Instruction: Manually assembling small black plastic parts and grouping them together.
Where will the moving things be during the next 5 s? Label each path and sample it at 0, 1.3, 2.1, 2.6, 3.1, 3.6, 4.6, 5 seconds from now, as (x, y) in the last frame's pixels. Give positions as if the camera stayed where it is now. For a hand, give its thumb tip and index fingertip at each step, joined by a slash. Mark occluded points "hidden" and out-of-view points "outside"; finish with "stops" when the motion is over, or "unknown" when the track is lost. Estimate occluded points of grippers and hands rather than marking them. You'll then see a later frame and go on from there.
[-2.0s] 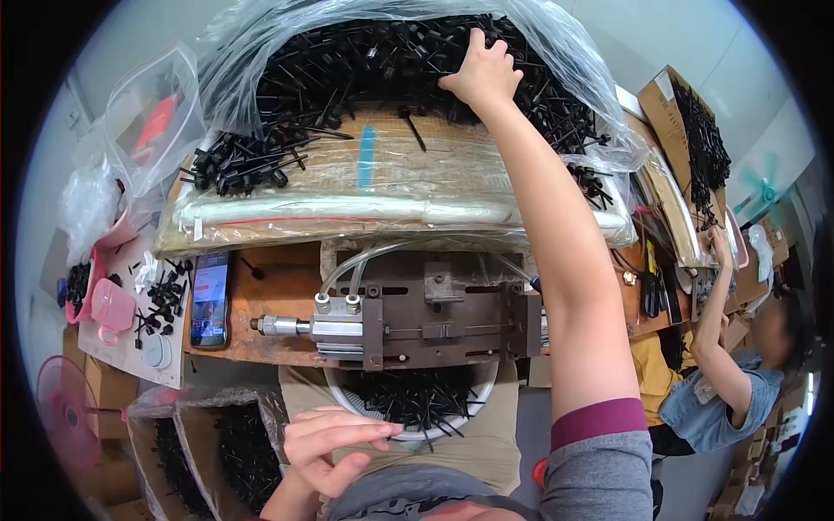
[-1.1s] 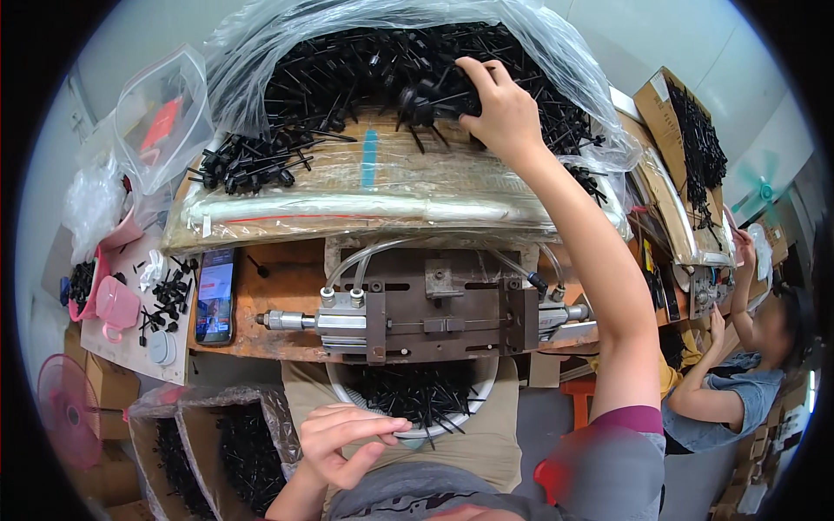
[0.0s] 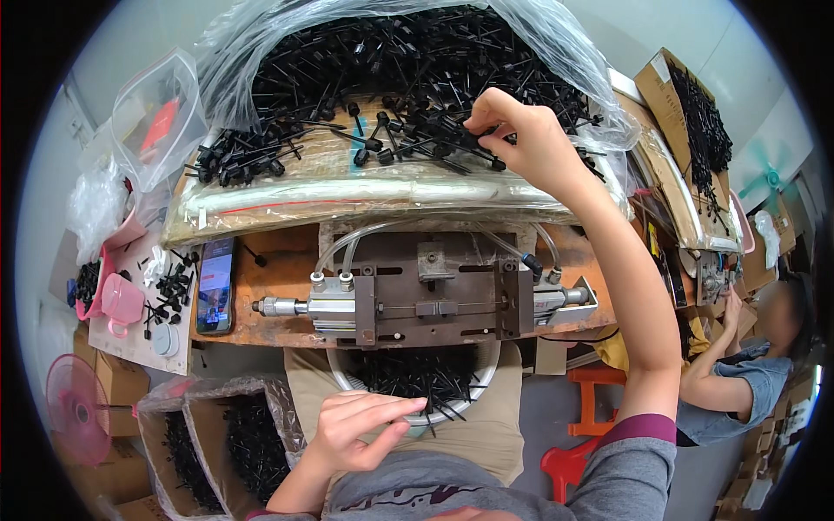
bunch of black plastic parts: hidden (445, 133) (500, 96) (540, 103) (468, 322) (515, 297) (474, 357) (467, 352)
black plastic stem part: hidden (428, 316) (437, 300) (439, 298) hidden hidden hidden hidden
black plastic stem part: hidden hidden hidden hidden (429, 360) (432, 305) hidden hidden
black plastic stem part: hidden hidden hidden hidden hidden hidden (436, 360) (434, 381)
left hand: (404, 421)/(418, 401) (427, 376)/(428, 344) (440, 361)/(439, 342) (444, 363)/(442, 340) (425, 381)/(434, 342) (431, 368)/(435, 350) (415, 355)/(449, 348) (448, 395)/(449, 359)
right hand: (480, 136)/(480, 119) (436, 144)/(433, 113) (507, 100)/(504, 82) (561, 103)/(550, 90) (477, 315)/(468, 292) (516, 301)/(524, 276) (448, 370)/(468, 354) (439, 370)/(465, 345)

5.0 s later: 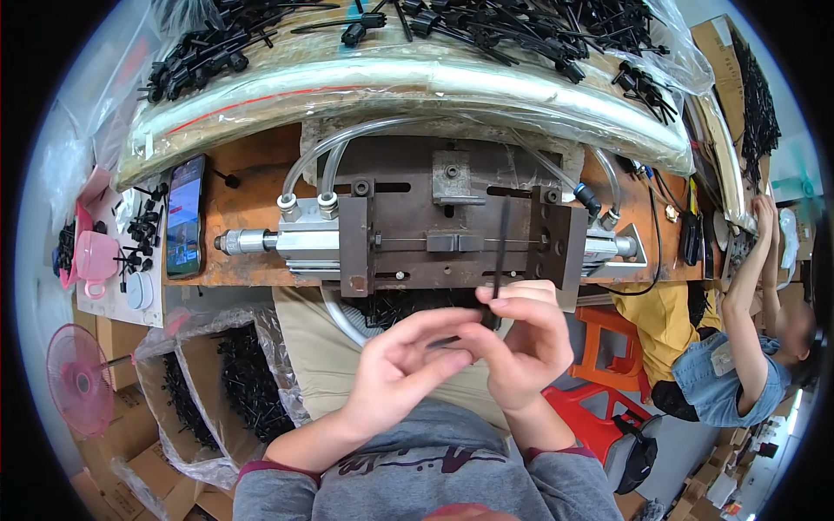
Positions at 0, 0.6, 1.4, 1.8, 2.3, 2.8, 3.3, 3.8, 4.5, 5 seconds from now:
bunch of black plastic parts: (493, 310) (454, 233) hidden hidden hidden hidden hidden hidden hidden hidden
black plastic stem part: (446, 341) (372, 307) (434, 242) (454, 225) (456, 224) (458, 231) hidden hidden hidden hidden
bunch of black plastic parts: hidden hidden hidden (465, 14) (459, 23) outside outside hidden (507, 283) (536, 282)
left hand: (462, 361)/(467, 313) (392, 354)/(397, 289) (434, 329)/(438, 302) (444, 310)/(451, 289) (448, 308)/(451, 290) (452, 325)/(454, 305) (453, 385)/(460, 357) (468, 378)/(476, 335) (440, 382)/(455, 337) (435, 396)/(446, 365)
right hand: (453, 329)/(492, 301) (451, 304)/(459, 289) (542, 53)/outside (496, 27)/(493, 1) (494, 38)/(475, 7) outside outside unknown

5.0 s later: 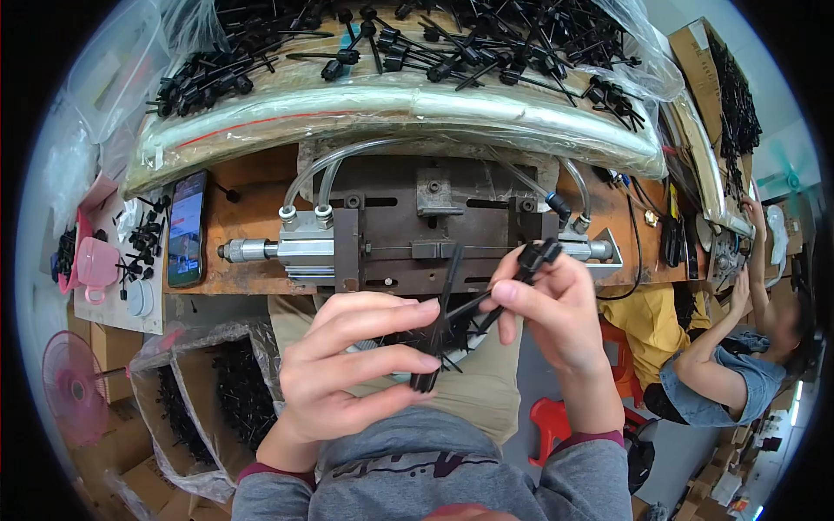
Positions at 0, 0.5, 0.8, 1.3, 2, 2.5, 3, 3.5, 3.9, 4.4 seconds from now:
bunch of black plastic parts: (511, 280) (564, 272) (557, 282) (568, 267) (573, 309) (535, 329) (523, 308) (521, 322) (527, 314) (535, 303)
black plastic stem part: (437, 332) (440, 244) (440, 241) hidden hidden hidden hidden hidden hidden hidden
black plastic stem part: hidden hidden hidden (456, 340) (439, 243) (440, 240) (441, 265) hidden hidden hidden
black plastic stem part: hidden hidden hidden hidden hidden hidden hidden (438, 240) (438, 265) hidden
black plastic stem part: hidden hidden hidden hidden hidden hidden hidden hidden (466, 322) (440, 240)
left hand: (422, 388)/(430, 355) (432, 320)/(441, 296) (432, 319)/(438, 295) (444, 391)/(455, 361) (435, 317)/(439, 294) (436, 318)/(439, 293) (435, 336)/(438, 305) (434, 319)/(437, 296) (458, 372)/(461, 340) (433, 318)/(440, 294)
right hand: (499, 289)/(496, 278) (560, 269)/(568, 259) (553, 277)/(560, 267) (542, 274)/(546, 245) (541, 305)/(582, 298) (513, 322)/(530, 309) (505, 315)/(513, 290) (508, 323)/(514, 305) (484, 322)/(493, 300) (496, 330)/(530, 305)

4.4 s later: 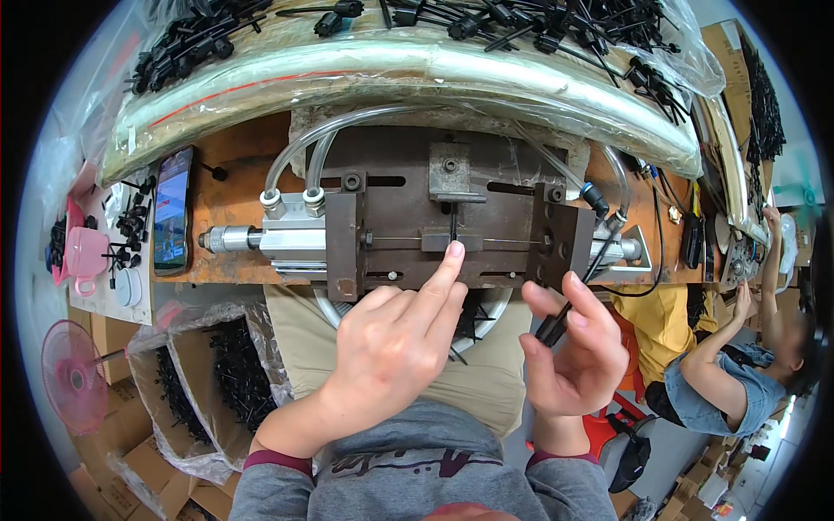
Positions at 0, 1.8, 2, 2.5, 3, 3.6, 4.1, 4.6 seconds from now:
white round basket of black parts: (474, 318) (474, 318) (474, 318) (411, 308) (408, 306) (406, 342) stops
bunch of black plastic parts: (563, 315) (423, 358) hidden hidden hidden hidden hidden hidden
bunch of black plastic parts: hidden hidden hidden hidden hidden hidden (436, 3) (414, 0)
left hand: (442, 315)/(451, 290) outside outside (323, 279)/(302, 255) (328, 295)/(302, 263) (368, 338)/(372, 315) (394, 370)/(410, 352) (393, 369)/(407, 356)
right hand: (514, 339)/(556, 316) (426, 387)/(432, 374) (438, 353)/(441, 338) (429, 321)/(396, 298) (399, 295)/(399, 244) (486, 321)/(494, 311) outside (439, 27)/outside

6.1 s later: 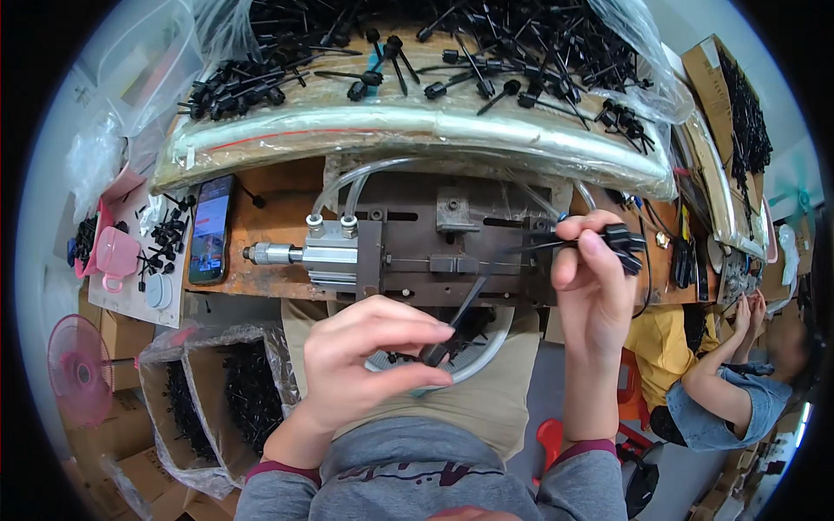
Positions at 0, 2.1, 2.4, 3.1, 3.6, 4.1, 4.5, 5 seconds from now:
bunch of black plastic parts: (599, 244) (542, 359) (531, 366) (533, 358) (521, 365) (529, 343) (487, 308) (452, 258)
black plastic stem part: hidden (453, 257) (452, 278) hidden hidden hidden hidden hidden
black plastic stem part: hidden hidden (490, 358) (453, 258) (452, 291) hidden hidden hidden
black plastic stem part: hidden hidden hidden hidden (475, 314) (452, 257) (453, 261) hidden
left hand: (439, 366)/(444, 326) (449, 335)/(454, 308) (480, 390)/(486, 355) (446, 328)/(452, 306) (455, 364)/(462, 339) (440, 330)/(449, 308) (443, 331)/(447, 310) (416, 372)/(412, 344)
right hand: (586, 241)/(587, 221) (509, 337)/(526, 323) (501, 344)/(506, 330) (504, 339)/(527, 327) (485, 343)/(504, 326) (472, 366)/(507, 340) (475, 341)/(484, 322) (452, 327)/(455, 313)

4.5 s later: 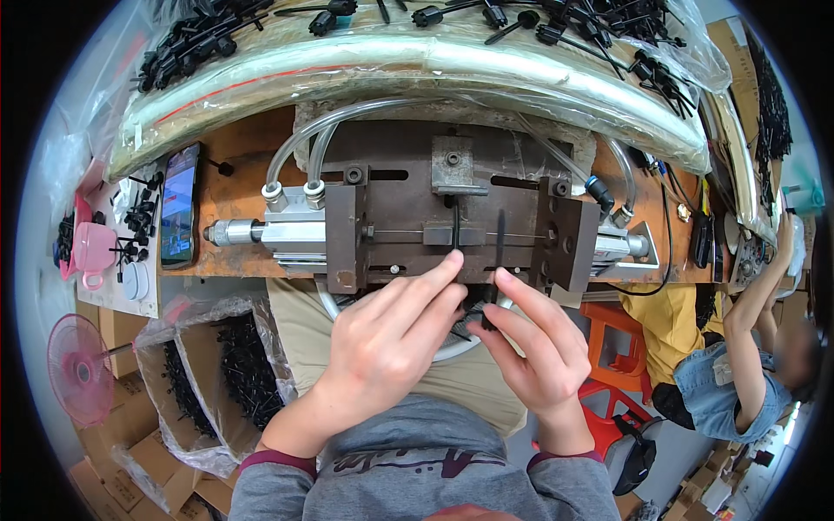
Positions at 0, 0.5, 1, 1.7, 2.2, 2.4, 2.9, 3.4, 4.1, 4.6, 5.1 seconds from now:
bunch of black plastic parts: (495, 287) (454, 223) hidden hidden hidden hidden hidden hidden hidden hidden hidden
black plastic stem part: hidden (413, 297) (428, 338) (433, 351) (74, 140) hidden hidden hidden hidden hidden hidden
bunch of black plastic parts: hidden hidden hidden hidden hidden hidden outside (471, 11) outside outside (566, 249)
left hand: (443, 316)/(448, 292) (410, 367)/(405, 336) (408, 399)/(413, 371) (422, 415)/(426, 390) (162, 212)/(105, 189) unknown
right hand: (480, 327)/(493, 308) (454, 308)/(458, 293) (433, 341)/(424, 324) (429, 356)/(437, 349) (470, 328)/(462, 312) (483, 331)/(474, 320) (579, 214)/(584, 204) (508, 8)/outside outside outside (598, 191)/(568, 191)

